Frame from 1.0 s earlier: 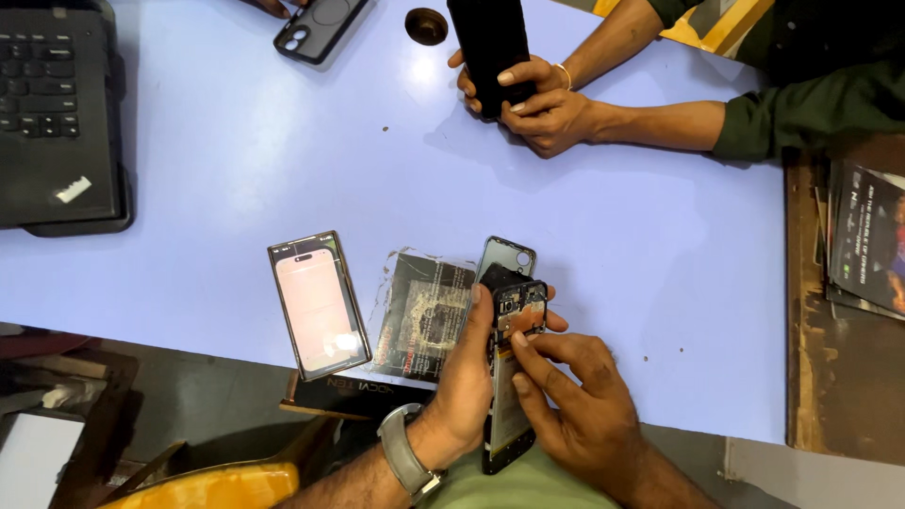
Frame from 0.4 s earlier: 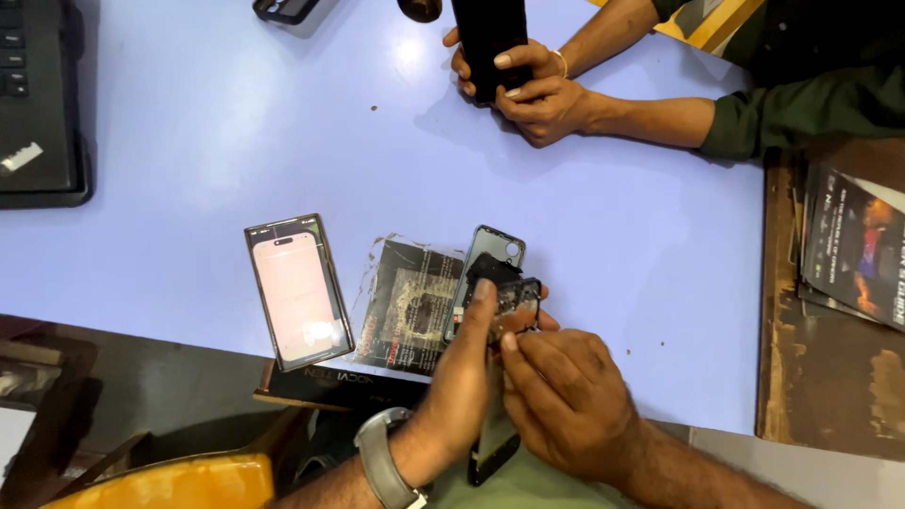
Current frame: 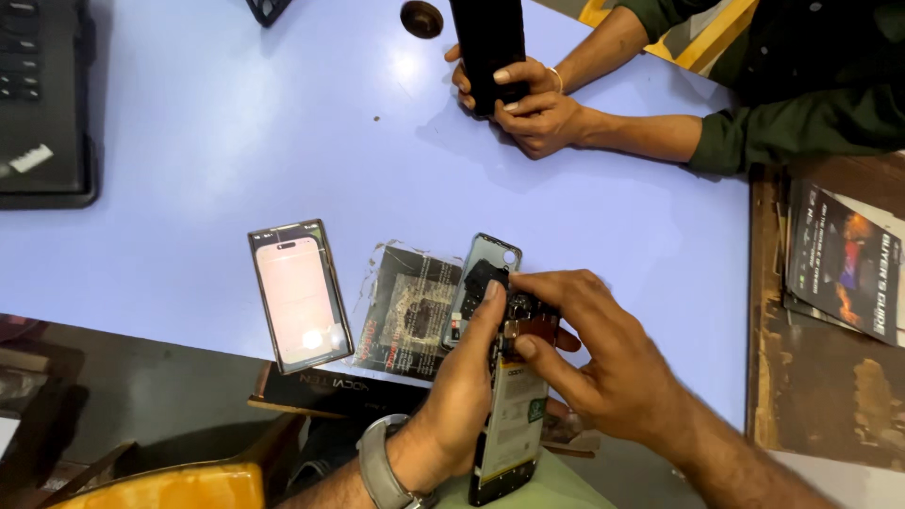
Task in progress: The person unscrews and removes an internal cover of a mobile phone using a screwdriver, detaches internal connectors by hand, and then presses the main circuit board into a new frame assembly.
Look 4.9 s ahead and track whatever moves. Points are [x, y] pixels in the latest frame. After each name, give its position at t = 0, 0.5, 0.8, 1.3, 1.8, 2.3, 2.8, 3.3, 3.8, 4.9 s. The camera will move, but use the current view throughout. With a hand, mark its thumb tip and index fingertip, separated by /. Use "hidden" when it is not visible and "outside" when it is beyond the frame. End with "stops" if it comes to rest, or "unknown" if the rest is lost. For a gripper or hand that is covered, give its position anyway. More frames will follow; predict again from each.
opened black smartphone: [515, 393] [510, 398] [508, 398] [502, 394] [507, 393] [506, 395] [513, 395] [512, 389] [497, 393] [492, 382]
left hand: [487, 289]/[563, 323] [504, 294]/[564, 350] [491, 291]/[557, 336] [468, 287]/[557, 323] [478, 284]/[564, 330] [477, 286]/[572, 326] [492, 286]/[566, 332] [481, 283]/[570, 322] [457, 285]/[550, 321] [430, 288]/[531, 303]
right hand: [520, 347]/[518, 277] [531, 352]/[530, 291] [523, 348]/[515, 286] [533, 346]/[527, 287] [536, 350]/[534, 284] [541, 343]/[532, 290] [533, 343]/[538, 289] [557, 343]/[542, 283] [553, 336]/[534, 290] [532, 346]/[546, 287]

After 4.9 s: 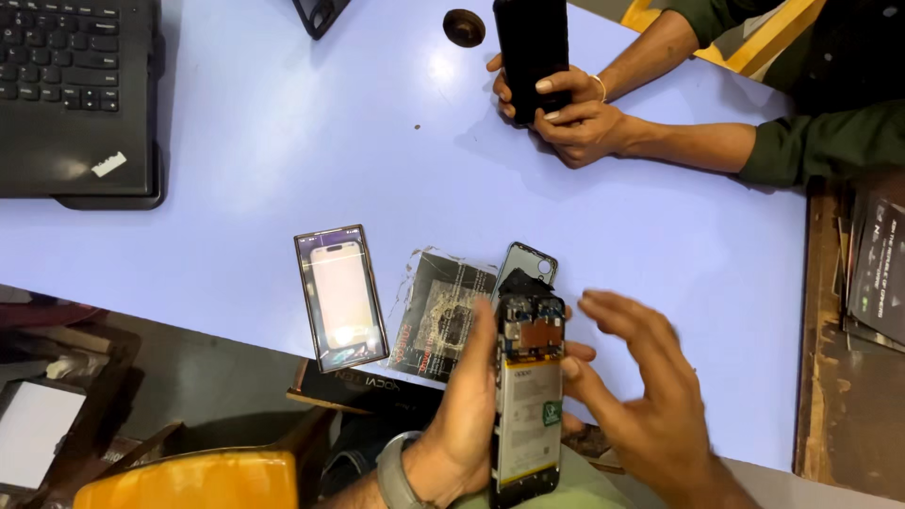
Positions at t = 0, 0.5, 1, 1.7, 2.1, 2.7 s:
opened black smartphone: [529, 399] [538, 391] [570, 384] [558, 387] stops
left hand: [470, 302]/[570, 322] [503, 318]/[567, 327] [592, 400]/[567, 303] [588, 453]/[534, 300] [598, 451]/[536, 286] [597, 449]/[534, 288]
right hand: [570, 365]/[587, 307] [553, 394]/[540, 340] [601, 376]/[584, 333] [597, 410]/[582, 353] [597, 401]/[582, 355] [596, 402]/[582, 357]

